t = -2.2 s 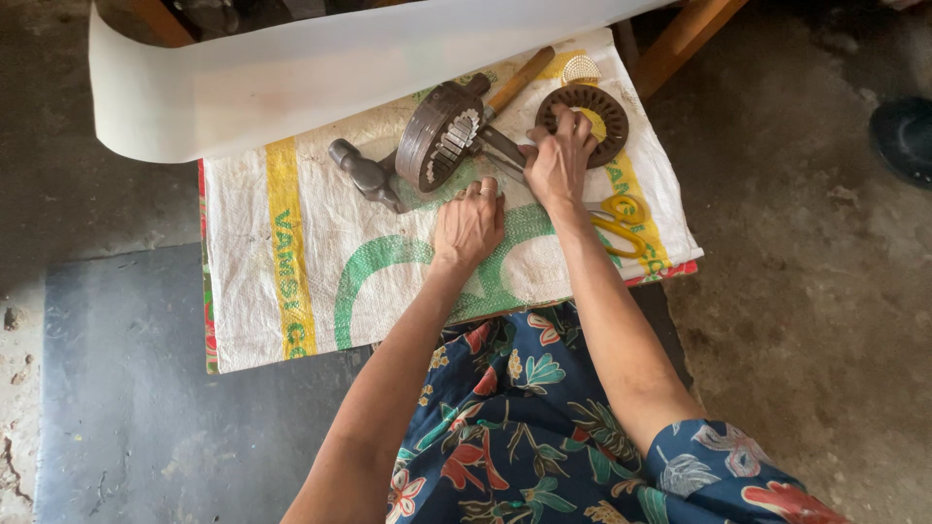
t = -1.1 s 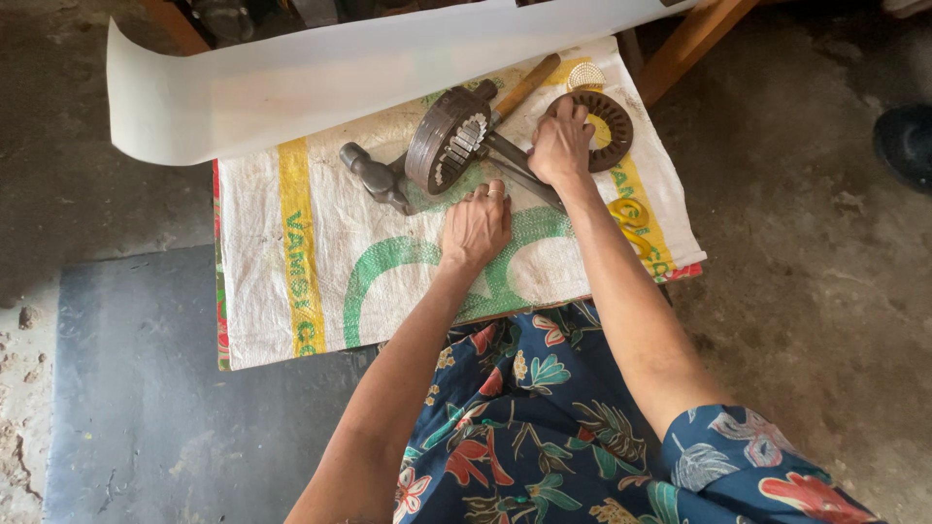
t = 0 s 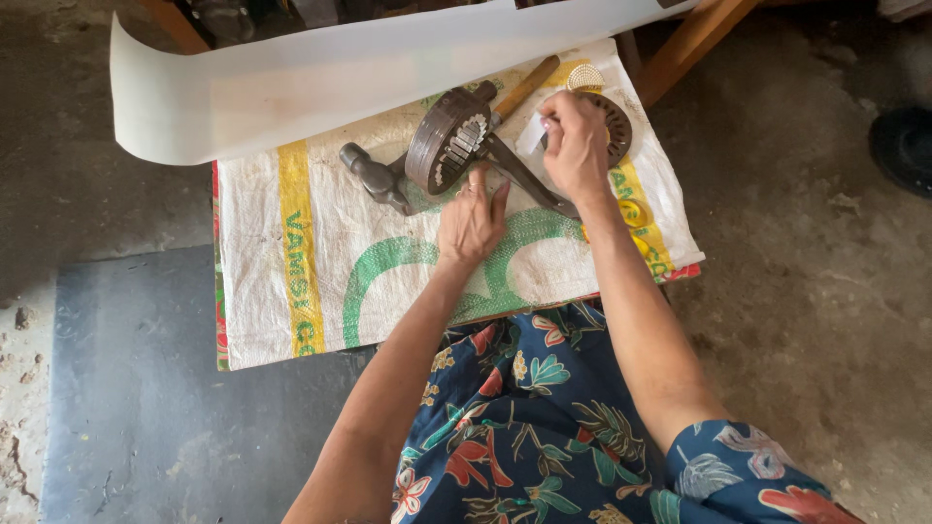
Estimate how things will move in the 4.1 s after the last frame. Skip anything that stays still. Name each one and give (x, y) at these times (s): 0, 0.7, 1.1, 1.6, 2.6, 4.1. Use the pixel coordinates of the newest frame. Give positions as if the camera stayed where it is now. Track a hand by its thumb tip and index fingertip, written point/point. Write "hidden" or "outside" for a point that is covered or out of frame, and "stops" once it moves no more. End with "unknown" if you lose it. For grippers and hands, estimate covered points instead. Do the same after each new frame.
yellow-handled scissors: (617, 221) (617, 221) (617, 221) (617, 221) (614, 233) (535, 221)
small white insulation paper piece: (532, 134) (495, 195) (490, 189) (489, 192) (489, 193) (509, 182)
left hand: (503, 185)/(482, 169) (487, 191)/(483, 186) (484, 189)/(483, 180) (486, 196)/(483, 179) (488, 191)/(486, 188) (506, 180)/(509, 179)
right hand: (549, 122)/(545, 118) (512, 173)/(509, 162) (497, 187)/(498, 176) (560, 159)/(554, 151) (551, 204)/(555, 178) (542, 199)/(539, 182)

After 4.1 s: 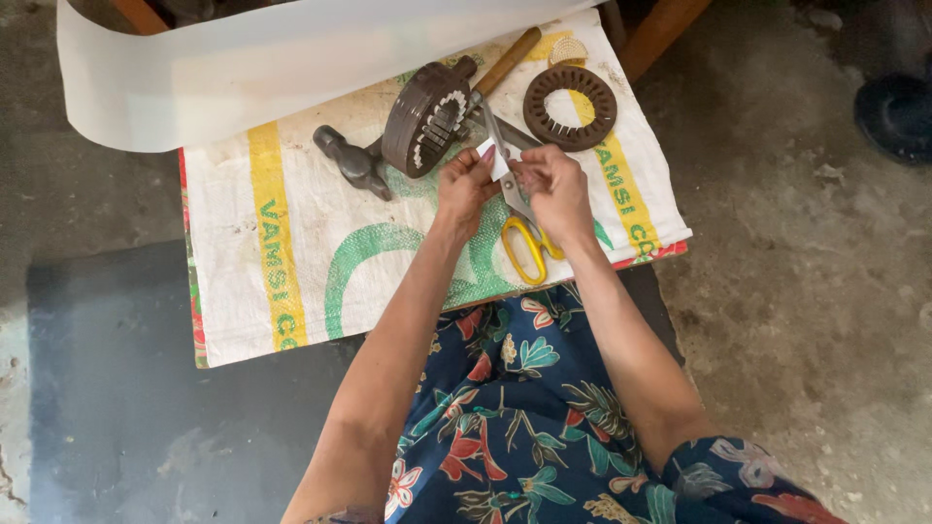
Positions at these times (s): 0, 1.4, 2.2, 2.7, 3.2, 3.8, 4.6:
yellow-handled scissors: (514, 196) (539, 219) (558, 208) (551, 210) (551, 213) stops
small white insulation paper piece: (494, 159) (480, 165) (475, 169) (477, 179) (479, 180) stops
left hand: (491, 156)/(494, 156) (480, 163)/(488, 161) (471, 161)/(481, 172) (479, 170)/(485, 181) (480, 171)/(487, 181) (488, 175)/(492, 189) (487, 178)/(492, 184)
right hand: (528, 175)/(525, 158) (566, 242)/(549, 222) (592, 257)/(580, 213) (583, 257)/(570, 216) (579, 258)/(571, 216) (583, 272)/(575, 227) (585, 274)/(575, 229)

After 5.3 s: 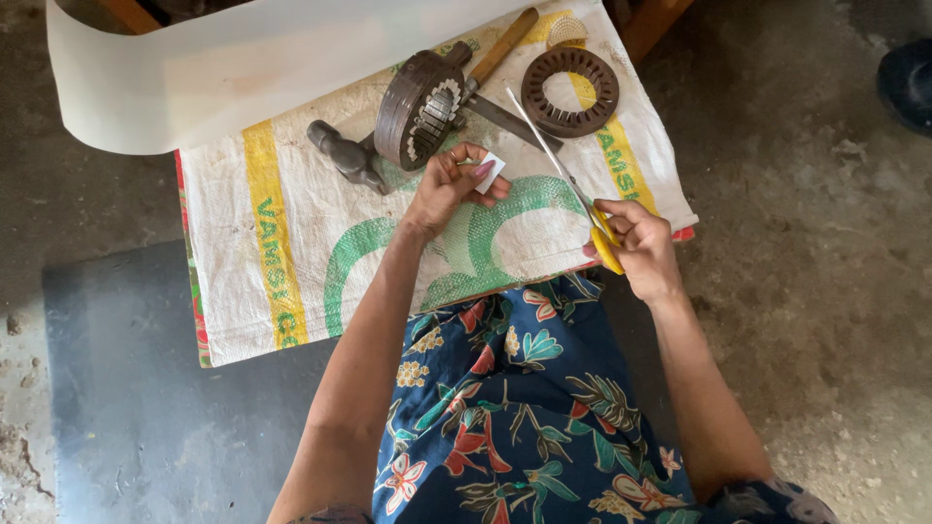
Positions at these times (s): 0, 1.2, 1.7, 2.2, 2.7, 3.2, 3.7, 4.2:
yellow-handled scissors: (574, 191) (559, 205) (548, 218) (560, 214) (560, 209) (559, 209) (556, 208) (551, 213)
small white insulation paper piece: (489, 172) (494, 175) (492, 156) (491, 160) (499, 156) (501, 151) (490, 147) (487, 149)
left hand: (484, 169)/(489, 165) (486, 177)/(464, 122) (485, 154)/(482, 139) (466, 138)/(479, 138) (486, 168)/(485, 138) (505, 169)/(511, 159) (496, 157)/(491, 143) (483, 149)/(487, 154)
right hand: (596, 242)/(595, 206) (569, 257)/(577, 220) (551, 281)/(570, 238) (564, 268)/(573, 232) (565, 262)/(575, 229) (561, 265)/(575, 227) (565, 265)/(581, 231) (565, 271)/(584, 239)

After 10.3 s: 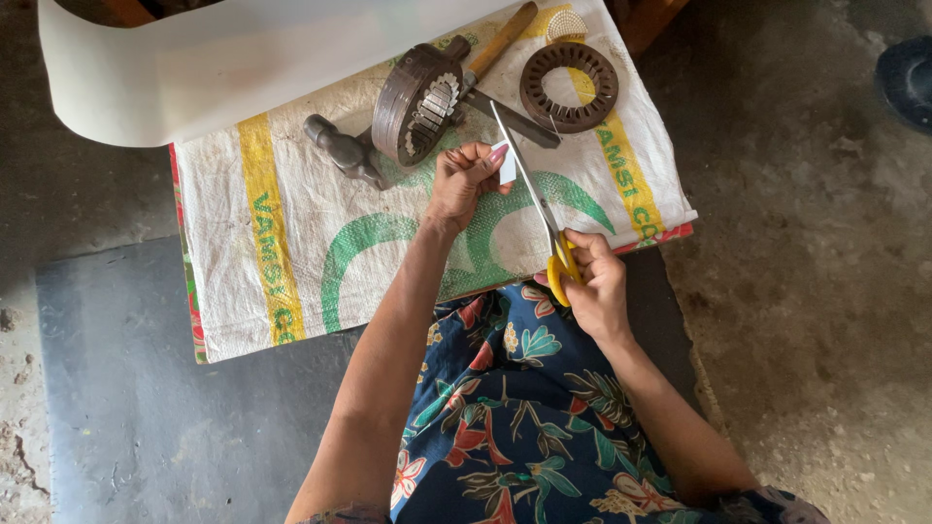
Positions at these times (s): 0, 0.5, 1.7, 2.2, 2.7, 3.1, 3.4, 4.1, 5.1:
yellow-handled scissors: (545, 213) (588, 179) (583, 127) stops
small white insulation paper piece: (505, 163) (478, 178) stops
left hand: (500, 154)/(503, 161) (472, 168)/(471, 164) (465, 167)/(469, 169) (464, 167)/(467, 171) (458, 164)/(464, 171) (463, 164)/(469, 172) (466, 167)/(469, 169) (474, 177)/(469, 176) (474, 175)/(468, 180)
right hand: (556, 268)/(562, 235) (618, 231)/(626, 168) (588, 178)/(608, 136) (477, 178)/(481, 172) (476, 173)/(486, 171) (474, 172)/(477, 169) stops

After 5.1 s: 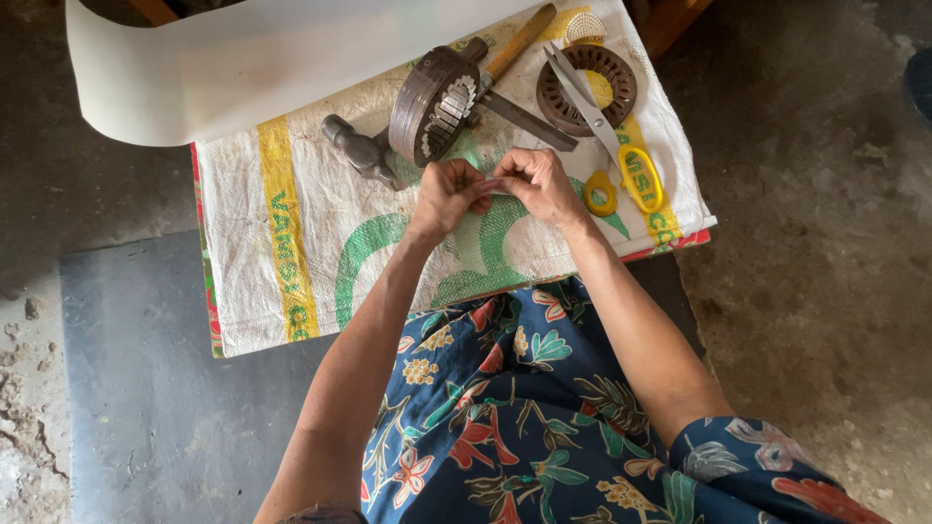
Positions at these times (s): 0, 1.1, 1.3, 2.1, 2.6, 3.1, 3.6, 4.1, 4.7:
left hand: (491, 182)/(485, 188) (494, 182)/(489, 179) (488, 173)/(485, 173) (482, 175)/(478, 163) (481, 179)/(478, 171) (495, 173)/(492, 170) (488, 168)/(484, 178) (486, 164)/(476, 176) (497, 175)/(488, 178)
right hand: (495, 181)/(496, 182) (499, 164)/(504, 171) (500, 165)/(504, 171) (500, 177)/(502, 174) (497, 184)/(500, 182) (496, 181)/(494, 183) (491, 185)/(500, 188) (492, 184)/(499, 185) (513, 155)/(513, 151)

